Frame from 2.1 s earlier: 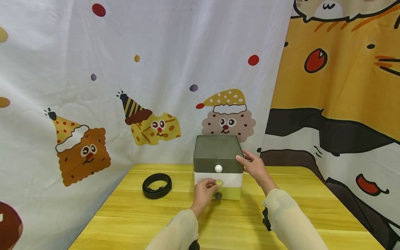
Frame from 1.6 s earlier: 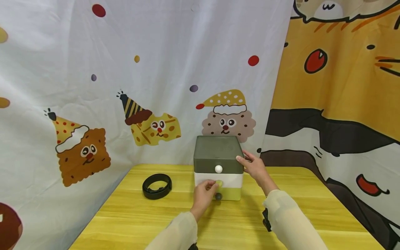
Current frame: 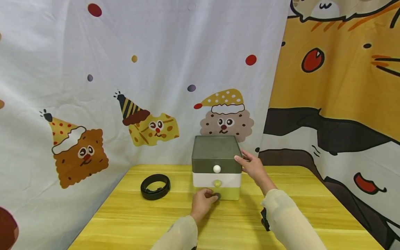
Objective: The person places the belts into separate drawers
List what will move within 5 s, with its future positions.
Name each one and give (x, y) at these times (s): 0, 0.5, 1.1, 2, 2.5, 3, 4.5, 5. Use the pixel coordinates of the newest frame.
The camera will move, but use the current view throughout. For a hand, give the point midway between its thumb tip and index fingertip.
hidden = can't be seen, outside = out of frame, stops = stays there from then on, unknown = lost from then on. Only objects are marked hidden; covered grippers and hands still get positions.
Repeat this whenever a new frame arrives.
yellow-green drawer with gray knob: (219, 194) (219, 194) (219, 193) (218, 197) (218, 199) (218, 201) (219, 205) (218, 205)
left hand: (217, 197) (219, 198) (218, 198) (219, 204) (218, 207) (219, 210) (220, 217) (221, 217)

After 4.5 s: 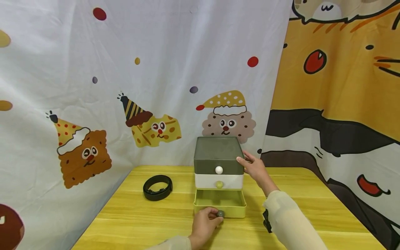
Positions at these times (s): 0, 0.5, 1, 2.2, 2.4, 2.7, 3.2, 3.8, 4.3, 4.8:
left hand: (223, 218) (223, 218) (223, 222) (224, 230) (224, 230) (222, 230) (219, 218) (199, 187) (180, 178) (166, 176)

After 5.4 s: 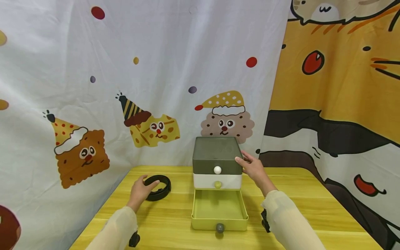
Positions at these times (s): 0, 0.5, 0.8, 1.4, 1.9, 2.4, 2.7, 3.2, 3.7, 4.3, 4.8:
coiled black belt: (157, 188) (157, 188) (157, 187) (156, 188) (156, 188) (156, 187) (157, 187) (156, 188) (159, 189) (165, 187) (169, 188)
left hand: (153, 179) (152, 184) (151, 187) (152, 192) (152, 194) (153, 195) (153, 196) (152, 196) (154, 196) (159, 195) (161, 197)

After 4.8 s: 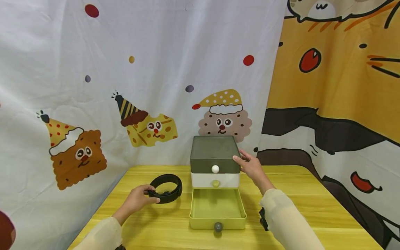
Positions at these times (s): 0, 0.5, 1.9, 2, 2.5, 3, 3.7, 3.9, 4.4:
coiled black belt: (166, 189) (171, 193) (194, 203) (196, 204) (205, 206) (211, 207) (215, 206) stops
left hand: (158, 197) (163, 201) (184, 210) (186, 210) (195, 212) (201, 213) (207, 211) stops

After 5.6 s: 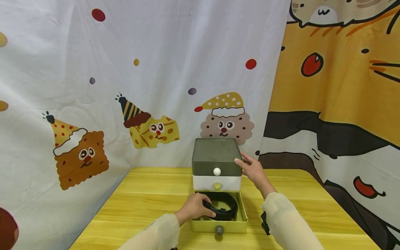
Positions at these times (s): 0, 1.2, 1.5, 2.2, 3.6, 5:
left hand: (214, 213) (213, 205) (214, 207) (216, 221) (220, 235) (220, 233)

